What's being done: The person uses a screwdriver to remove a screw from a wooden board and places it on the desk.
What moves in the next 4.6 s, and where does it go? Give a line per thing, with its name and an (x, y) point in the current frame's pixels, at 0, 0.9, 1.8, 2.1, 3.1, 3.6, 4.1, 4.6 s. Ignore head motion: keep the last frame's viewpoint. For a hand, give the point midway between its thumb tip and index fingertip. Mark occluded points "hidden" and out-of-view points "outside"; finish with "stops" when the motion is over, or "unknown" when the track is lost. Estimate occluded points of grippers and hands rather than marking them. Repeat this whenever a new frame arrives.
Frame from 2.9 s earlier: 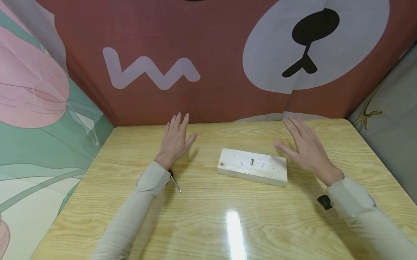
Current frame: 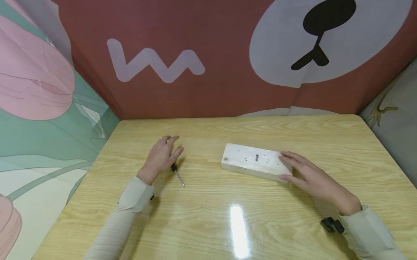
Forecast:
black-handled screwdriver: (176, 171) (174, 169) (175, 168) (175, 169) (170, 168) (172, 166) (181, 160) (183, 155)
left hand: (183, 143) (175, 151) (173, 153) (177, 153) (181, 155) (182, 152) (188, 146) (190, 140)

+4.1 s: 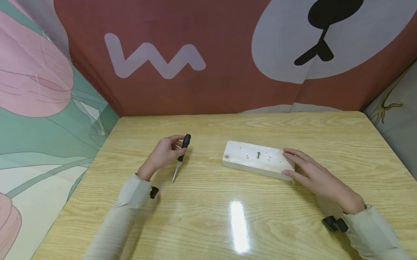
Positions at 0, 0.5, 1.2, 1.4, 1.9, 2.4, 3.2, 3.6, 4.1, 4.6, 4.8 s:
black-handled screwdriver: (181, 157) (184, 153) (194, 145) (197, 142) (205, 138) (212, 136) (232, 133) (243, 131) (254, 132) (257, 133) (258, 133)
left hand: (188, 144) (190, 138) (198, 129) (201, 128) (208, 125) (215, 124) (234, 123) (246, 121) (256, 123) (261, 125) (262, 125)

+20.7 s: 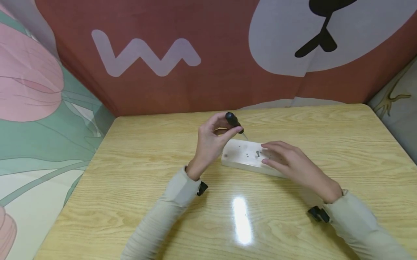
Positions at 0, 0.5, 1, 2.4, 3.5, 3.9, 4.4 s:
black-handled screwdriver: (238, 128) (237, 128) (235, 128) (217, 129) (203, 131) (201, 132) (201, 134)
small metal screw: (257, 154) (257, 153) (259, 152) (292, 142) (310, 143) (310, 147) (306, 150)
left hand: (240, 124) (238, 126) (235, 127) (214, 130) (200, 133) (199, 134) (198, 137)
right hand: (264, 154) (258, 155) (259, 155) (291, 144) (309, 144) (310, 148) (309, 152)

